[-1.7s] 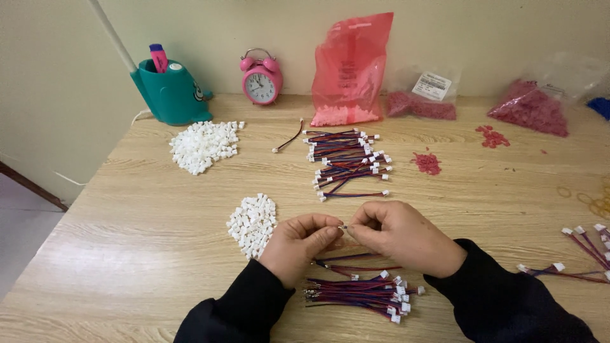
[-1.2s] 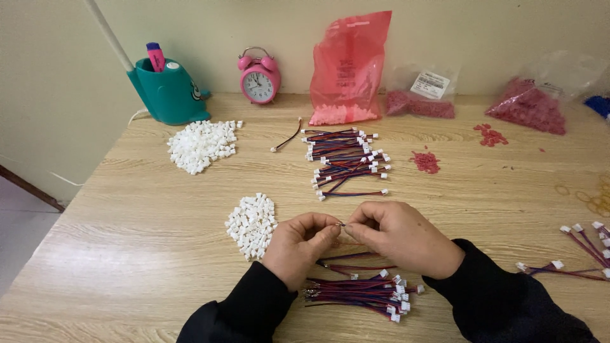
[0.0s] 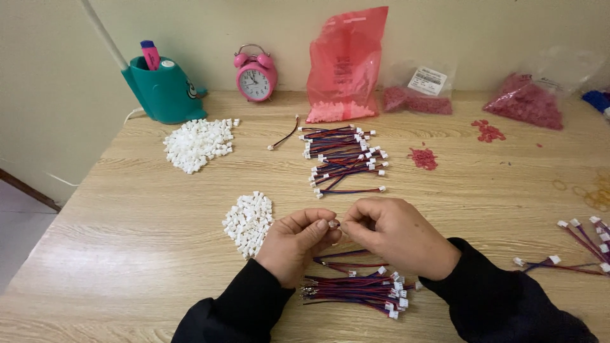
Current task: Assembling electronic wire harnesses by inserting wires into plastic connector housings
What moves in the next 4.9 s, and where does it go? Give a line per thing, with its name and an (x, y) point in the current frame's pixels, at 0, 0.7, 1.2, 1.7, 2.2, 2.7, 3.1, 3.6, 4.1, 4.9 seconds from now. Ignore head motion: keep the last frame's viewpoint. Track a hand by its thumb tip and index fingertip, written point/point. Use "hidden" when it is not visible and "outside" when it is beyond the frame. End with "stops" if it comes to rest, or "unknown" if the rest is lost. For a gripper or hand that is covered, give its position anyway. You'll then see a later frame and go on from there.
red and blue wire harness: (350, 227) (353, 230) (352, 224) (344, 219) (356, 218) (348, 220) (347, 219) (348, 219) (348, 217) (363, 197)
small white connector housing: (333, 224) (335, 228) (335, 224) (334, 220) (334, 216) (328, 221) (326, 221) (326, 221) (330, 216) (330, 199)
red and blue wire harness: (343, 253) (343, 253) (343, 253) (343, 253) (343, 253) (343, 253) (343, 253) (343, 253) (343, 253) (372, 250)
left hand: (325, 224)/(330, 217) (332, 229)/(330, 219) (339, 226)/(341, 220) (328, 219)/(335, 219) (329, 214)/(330, 211) (324, 221)/(326, 217) (323, 222)/(323, 216) (323, 222)/(323, 217) (326, 217)/(327, 212) (376, 254)/(372, 253)
right hand: (345, 226)/(350, 235) (347, 227)/(352, 236) (351, 227)/(355, 230) (344, 217)/(350, 228) (347, 229)/(346, 230) (347, 226)/(354, 232) (343, 226)/(351, 230) (342, 223)/(351, 227) (341, 221)/(340, 222) (381, 253)/(384, 253)

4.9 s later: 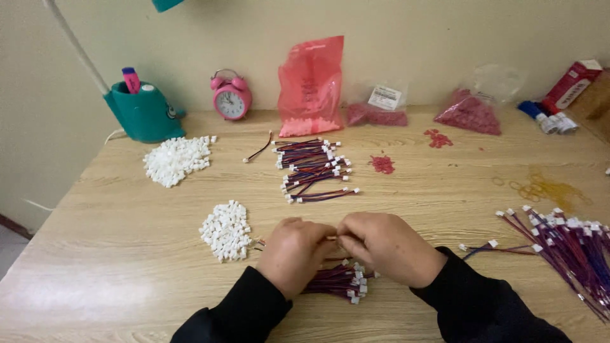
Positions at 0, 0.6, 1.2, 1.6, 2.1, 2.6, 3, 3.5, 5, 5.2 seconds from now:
red and blue wire harness: (333, 237) (329, 226) (303, 224) (302, 219) (303, 218) (302, 221) (302, 216) (302, 223) (314, 231) (317, 229)
small white connector housing: hidden hidden hidden hidden hidden hidden hidden hidden (248, 219) (262, 218)
left hand: (337, 242)/(334, 242) (297, 234)/(300, 238) (298, 230)/(299, 229) (292, 222)/(294, 222) (295, 222)/(295, 220) (291, 219)/(294, 221) (289, 217)/(290, 219) (296, 221)/(297, 221) (246, 225)/(250, 218) (247, 212)/(252, 206)
right hand: (341, 241)/(344, 241) (358, 219)/(354, 204) (309, 225)/(317, 232) (305, 220)/(313, 230) (306, 219)/(311, 226) (302, 224)/(304, 229) (305, 217)/(314, 230) (309, 227)/(308, 229) stops

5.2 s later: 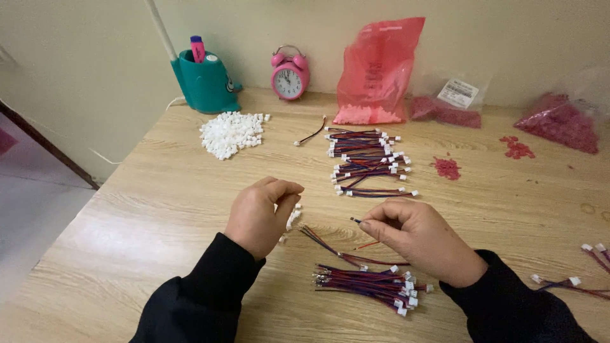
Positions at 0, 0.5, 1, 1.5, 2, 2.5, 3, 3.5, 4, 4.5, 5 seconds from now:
small white connector housing: (311, 206) (346, 209) (350, 213) (351, 216) (353, 219) stops
left hand: (296, 196)/(302, 192) (347, 212)/(348, 204) (346, 213)/(346, 209) (346, 219)/(351, 210) (349, 222)/(353, 212) (353, 221)/(355, 224) (355, 222)/(356, 228) (353, 221)/(354, 223) (346, 216)/(347, 215) stops

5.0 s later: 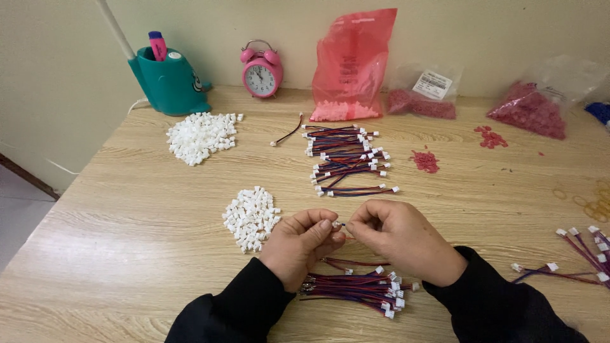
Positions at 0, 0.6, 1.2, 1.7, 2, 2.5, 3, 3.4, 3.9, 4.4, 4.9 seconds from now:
red and blue wire harness: (354, 227) (354, 229) (354, 227) (355, 227) (354, 228) (349, 221) (348, 219) (351, 220) (351, 221) (354, 199) (350, 200)
small white connector housing: (335, 224) (336, 226) (337, 225) (338, 226) (338, 226) (336, 219) (329, 217) (332, 219) (334, 220) (326, 211) (318, 202)
red and blue wire harness: (349, 261) (349, 261) (349, 261) (349, 261) (349, 261) (349, 261) (349, 261) (349, 261) (349, 261) (349, 261) (381, 243)
left hand: (329, 224)/(330, 219) (332, 225)/(334, 220) (333, 226)/(335, 218) (333, 227)/(336, 221) (334, 227)/(337, 222) (333, 221)/(335, 216) (326, 217)/(328, 212) (328, 220)/(330, 214) (330, 220)/(333, 214) (321, 209)/(324, 192) (334, 236)/(344, 225)
right hand: (349, 225)/(355, 236) (350, 229)/(358, 239) (351, 226)/(359, 234) (350, 227)/(359, 236) (349, 225)/(355, 234) (344, 220)/(345, 230) (342, 227)/(352, 233) (351, 224)/(357, 231) (344, 223)/(352, 228) (373, 240)/(371, 243) (411, 248)/(414, 246)

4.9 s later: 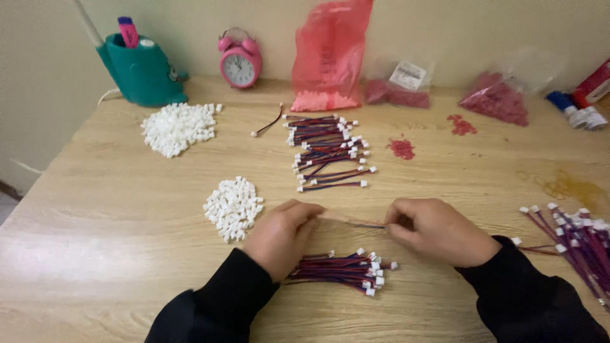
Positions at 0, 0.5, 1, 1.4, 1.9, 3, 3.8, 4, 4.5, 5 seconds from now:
red and blue wire harness: (360, 224) (366, 220) (345, 212) (331, 203) (329, 200) (329, 200) (329, 200) (329, 199) (330, 210) (328, 220)
left hand: (315, 221)/(325, 210) (361, 221)/(355, 222) (321, 213)/(322, 220) (309, 206)/(312, 201) (309, 204)/(313, 207) (315, 204)/(317, 205) (315, 203)/(318, 205) (313, 203)/(315, 200) (315, 207)/(318, 208) (254, 235)/(251, 225)
right hand: (389, 230)/(392, 227) (375, 223)/(376, 226) (338, 217)/(339, 208) (338, 202)/(334, 208) (334, 204)/(339, 214) (332, 201)/(339, 211) (333, 202)/(338, 211) (331, 203)/(329, 203) (330, 207)/(332, 217) (323, 217)/(327, 222)

